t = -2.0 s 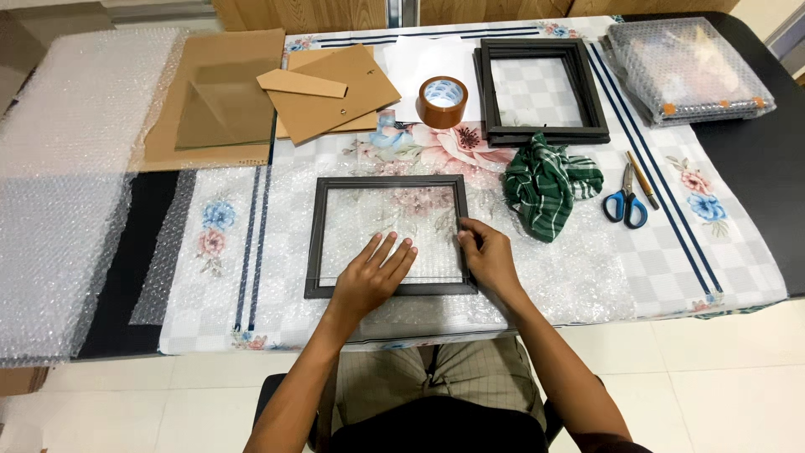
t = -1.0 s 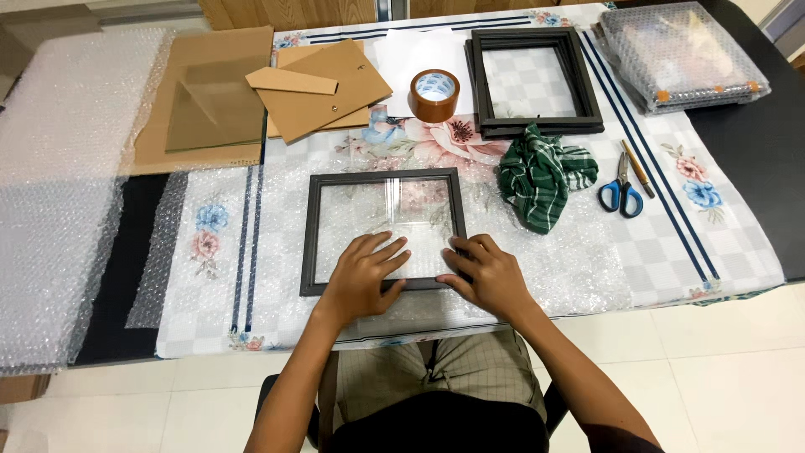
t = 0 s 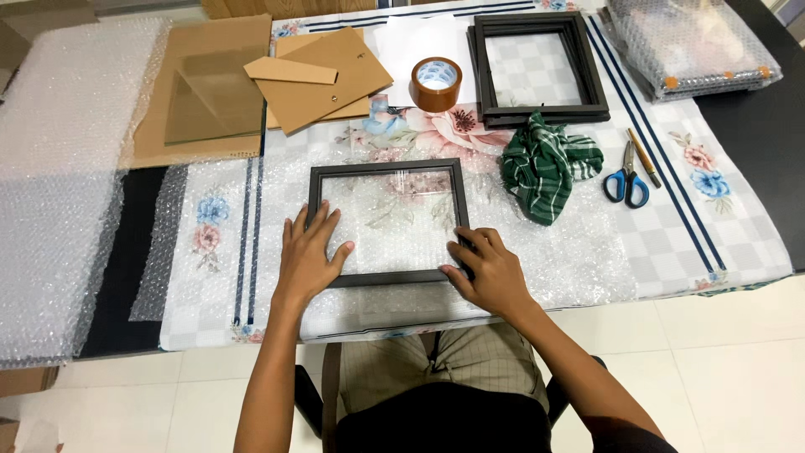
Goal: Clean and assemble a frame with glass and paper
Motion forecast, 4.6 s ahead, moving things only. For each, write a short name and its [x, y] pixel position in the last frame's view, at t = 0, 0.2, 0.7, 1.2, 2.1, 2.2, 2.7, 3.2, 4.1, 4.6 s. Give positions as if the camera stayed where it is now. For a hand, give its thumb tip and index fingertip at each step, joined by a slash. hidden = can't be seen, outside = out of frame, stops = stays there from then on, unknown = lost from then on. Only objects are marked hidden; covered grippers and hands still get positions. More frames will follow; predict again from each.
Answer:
green plaid cloth: [546, 167] [546, 167] [512, 138] [341, 180] [433, 177] [408, 184] [412, 171] [333, 211] [406, 159] [465, 147]
left hand: [352, 245]/[339, 214] [360, 240]/[345, 209] [340, 226]/[328, 205] [309, 235]/[274, 216] [342, 238]/[328, 243] [339, 238]/[328, 243] [333, 240]/[326, 245] [324, 241]/[305, 230] [344, 238]/[320, 222] [362, 187]/[349, 173]
right hand: [444, 266]/[450, 248] [478, 227]/[488, 207] [490, 177]/[500, 139] [326, 229]/[314, 199] [406, 205]/[411, 172] [388, 219]/[395, 190] [411, 185]/[429, 160] [333, 238]/[328, 216] [413, 177]/[420, 142] [464, 157]/[486, 136]

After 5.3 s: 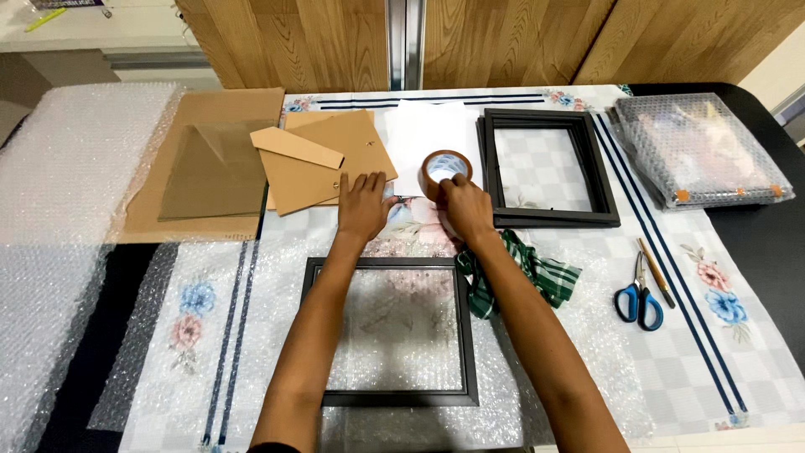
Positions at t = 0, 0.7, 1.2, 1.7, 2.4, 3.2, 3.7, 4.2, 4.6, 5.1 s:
green plaid cloth: [523, 272] [523, 272] [523, 272] [523, 272] [523, 272] [523, 272] [523, 272] [523, 272] [488, 263] [333, 291]
brown tape roll: [445, 172] [483, 181] [490, 190] [496, 194] stops
white paper sheet: [430, 136] [430, 136] [430, 136] [433, 151] [396, 138] [380, 344] [382, 335] stops
stack of black picture frames: [547, 167] [561, 169] [569, 168] stops
left hand: [397, 197]/[383, 174] [339, 207]/[332, 195] [340, 205]/[327, 180] [384, 187]/[388, 187] [361, 161]/[357, 155] [294, 324]/[293, 313] [323, 361]/[314, 322] [320, 362]/[318, 316] [350, 358]/[335, 311] [318, 338]/[301, 309]
right hand: [450, 196]/[441, 187] [484, 211]/[482, 196] [490, 205]/[493, 187] [433, 199]/[436, 185] [439, 178]/[434, 179] [441, 323]/[436, 335] [471, 331]/[440, 334] [451, 322]/[453, 304] [508, 262]/[521, 243] [352, 280]/[338, 251]

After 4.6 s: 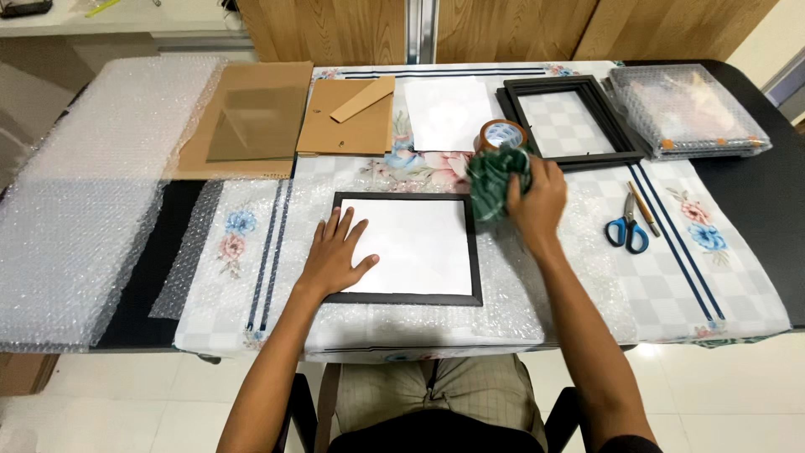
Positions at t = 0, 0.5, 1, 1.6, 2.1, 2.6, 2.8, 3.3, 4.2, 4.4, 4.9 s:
green plaid cloth: [498, 180] [366, 202] [360, 279] [436, 214] [534, 192] [534, 192] [534, 192] [534, 192] [534, 192] [546, 184] [469, 137]
cardboard backing with stand: [346, 116] [346, 116] [346, 116] [346, 116] [346, 116] [354, 116] [353, 115] [376, 121] [443, 172] [451, 162] [468, 168]
left hand: [380, 256]/[366, 224] [352, 245]/[340, 212] [318, 222]/[320, 211] [359, 240]/[357, 231] [360, 195]/[359, 186] [359, 156]/[345, 153] [346, 139]/[323, 152] [333, 145]/[311, 127] [388, 196]/[380, 163] [394, 185]/[383, 154] [409, 187]/[400, 158]
right hand: [515, 179]/[526, 161] [381, 195]/[369, 172] [361, 281]/[339, 271] [450, 209]/[444, 201] [483, 159]/[486, 151] [383, 148]/[396, 143] [381, 144]/[388, 140] [451, 130]/[430, 142] [518, 187]/[549, 153] [534, 192]/[549, 169] [454, 162]/[460, 132]

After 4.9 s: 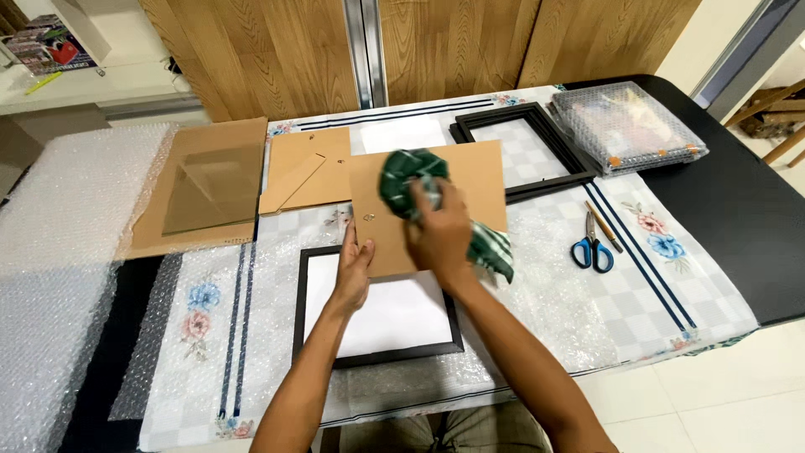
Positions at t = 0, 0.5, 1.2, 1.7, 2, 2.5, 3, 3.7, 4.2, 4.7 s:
green plaid cloth: [421, 189] [363, 222] [441, 189] [450, 189] [386, 188] [429, 156] [492, 219] [527, 180] [361, 192] [389, 139]
cardboard backing with stand: [429, 208] [413, 178] [363, 181] [358, 180] [380, 186] [381, 197] [385, 183] [387, 197] [401, 191] [400, 203]
left hand: [372, 237]/[360, 209] [361, 246]/[348, 221] [333, 238]/[312, 213] [330, 239]/[311, 216] [346, 243]/[326, 217] [347, 247]/[326, 222] [356, 241]/[308, 209] [328, 240]/[339, 238] [349, 250]/[360, 253] [353, 244]/[366, 243]
right hand: [412, 210]/[412, 183] [360, 244]/[343, 233] [431, 221]/[425, 187] [442, 212]/[450, 183] [394, 212]/[391, 182] [436, 164]/[450, 135] [477, 203]/[485, 192] [494, 177]/[495, 164] [369, 181]/[354, 160] [404, 162]/[400, 119]

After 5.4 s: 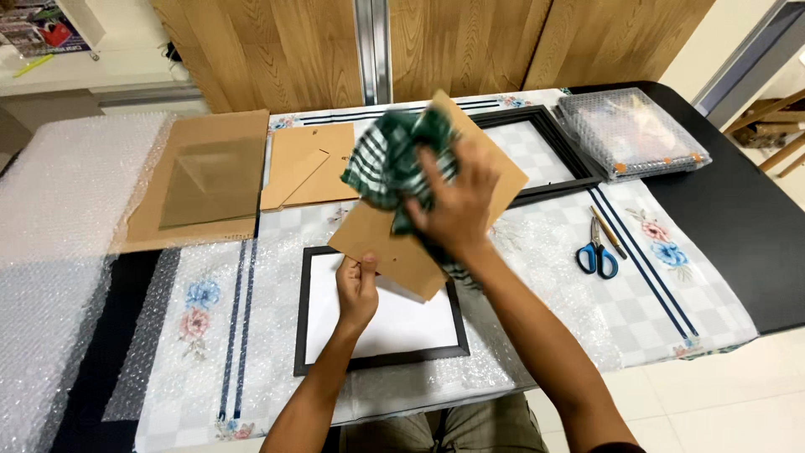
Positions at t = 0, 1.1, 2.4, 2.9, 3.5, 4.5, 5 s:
green plaid cloth: [398, 164] [469, 188] [506, 193] [475, 242] [540, 238] [539, 247] [539, 247]
cardboard backing with stand: [428, 201] [403, 169] [396, 201] [434, 149] [504, 171] [485, 267] [396, 269]
left hand: [366, 251]/[375, 251] [299, 244]/[334, 215] [351, 211]/[325, 195] [396, 205]/[359, 205] [459, 219]/[444, 211] [432, 245]/[421, 238] [334, 269]/[330, 261]
right hand: [408, 182]/[423, 148] [456, 195]/[476, 180] [493, 206]/[516, 182] [454, 260]/[480, 236] [519, 249]/[551, 228] [527, 231]/[510, 235] [447, 255]/[445, 227]

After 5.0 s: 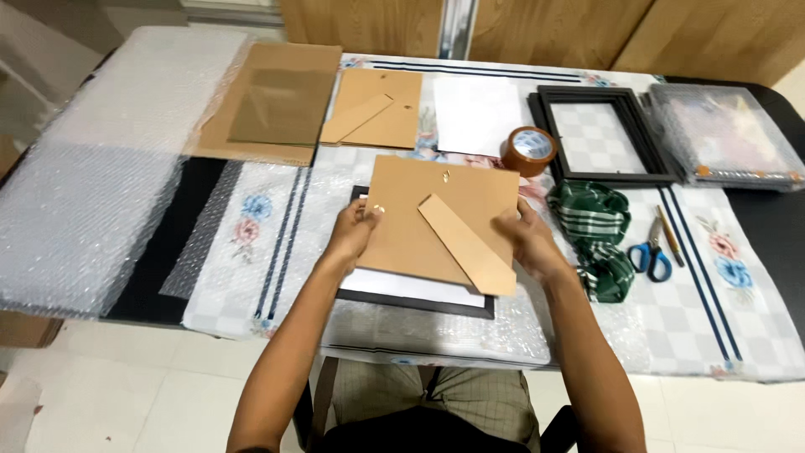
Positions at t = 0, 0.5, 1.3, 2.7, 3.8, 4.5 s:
cardboard backing with stand: [440, 223] [419, 247] stops
left hand: [381, 211]/[379, 203] [351, 229]/[347, 223] [376, 246]/[367, 221] [401, 220]/[399, 171] [350, 224]/[355, 216] [434, 232]/[435, 229]
right hand: [496, 217]/[499, 191] [471, 235]/[479, 208] [460, 253]/[472, 228] [412, 217]/[417, 207] [351, 235]/[375, 237] [416, 302]/[420, 295]

